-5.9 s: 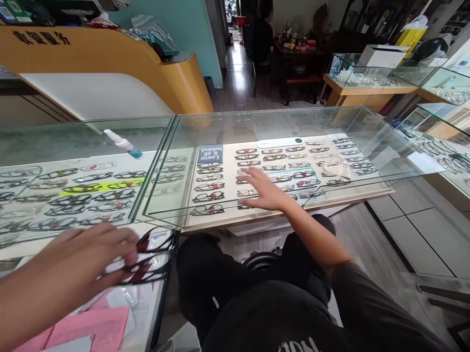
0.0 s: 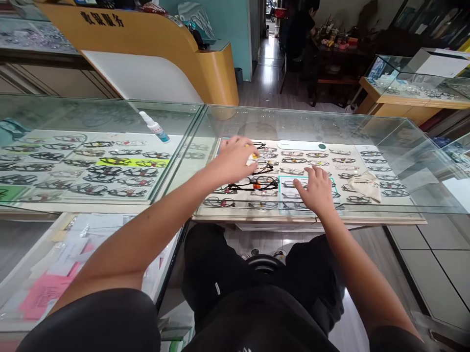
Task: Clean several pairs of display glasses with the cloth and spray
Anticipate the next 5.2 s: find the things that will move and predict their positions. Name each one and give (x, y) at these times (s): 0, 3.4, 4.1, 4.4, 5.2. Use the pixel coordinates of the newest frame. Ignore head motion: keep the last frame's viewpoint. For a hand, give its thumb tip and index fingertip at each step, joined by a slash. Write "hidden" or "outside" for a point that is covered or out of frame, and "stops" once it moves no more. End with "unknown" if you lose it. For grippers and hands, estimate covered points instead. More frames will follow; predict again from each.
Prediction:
bunch of dark glasses with orange tags: hidden (148, 219) (214, 162) (249, 131) (253, 136)
left hand: (258, 166)/(256, 166) (150, 220)/(150, 223) unknown

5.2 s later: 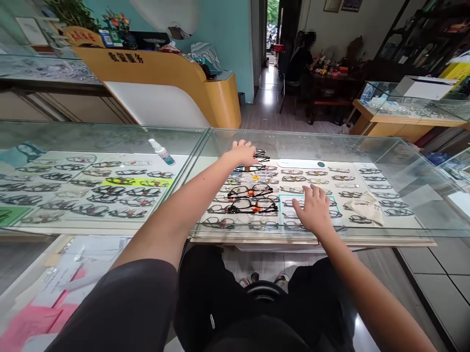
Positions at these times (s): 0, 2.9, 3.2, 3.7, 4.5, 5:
bunch of thin-framed glasses with red tags: hidden (141, 212) hidden hidden (205, 210) (215, 202)
left hand: (259, 162)/(255, 154) (137, 216)/(136, 215) unknown

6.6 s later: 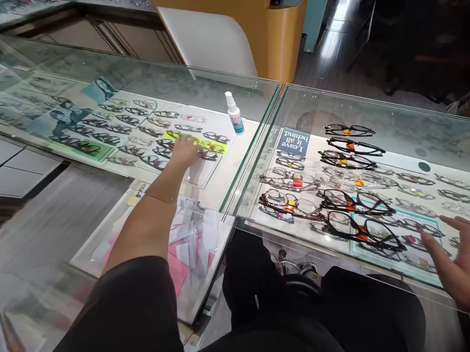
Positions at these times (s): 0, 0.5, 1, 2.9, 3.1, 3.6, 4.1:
black thin-framed glasses: (204, 153) (210, 151) (211, 150) hidden (301, 149) (290, 154) (290, 154)

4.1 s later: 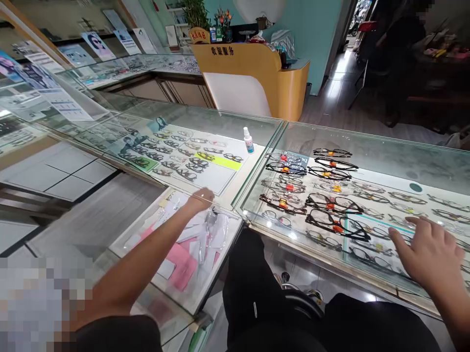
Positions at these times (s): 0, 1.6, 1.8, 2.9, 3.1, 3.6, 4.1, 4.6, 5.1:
black thin-framed glasses: (286, 170) (286, 170) (286, 170) (286, 170) (286, 170) (286, 170) (286, 170) (289, 160) (297, 158)
dark glasses with a yellow-orange tag: hidden (196, 203) (184, 233) (282, 140) stops
right hand: (394, 224)/(407, 219) (392, 225)/(403, 218) (391, 224)/(400, 217) stops

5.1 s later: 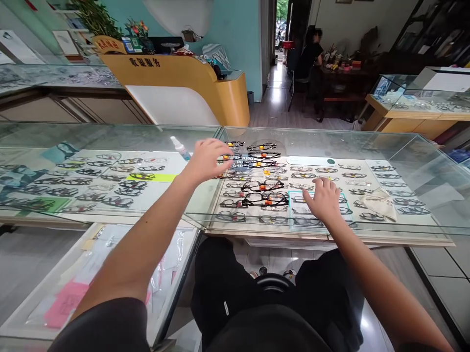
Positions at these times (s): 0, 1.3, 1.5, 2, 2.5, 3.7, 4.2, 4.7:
bunch of black glasses with red-orange tags: (264, 194) (264, 194) (264, 194) (263, 193) (263, 182) (263, 176) stops
black glasses with an orange tag: (261, 164) (258, 157) (260, 155) stops
bunch of dark glasses with orange tags: (263, 151) (263, 151) (263, 151) (263, 151) (263, 151) (263, 140) stops
left hand: (233, 160)/(233, 158) (238, 133)/(228, 147) (238, 134)/(227, 147) (252, 146)/(249, 151) (250, 144)/(248, 151) (255, 141)/(254, 147) unknown
right hand: (306, 188)/(313, 182) (261, 163)/(262, 165) (262, 161)/(262, 162) (262, 200)/(261, 190) (261, 188)/(264, 185) (265, 143)/(271, 144) (309, 134)/(313, 138) (272, 149)/(275, 156)

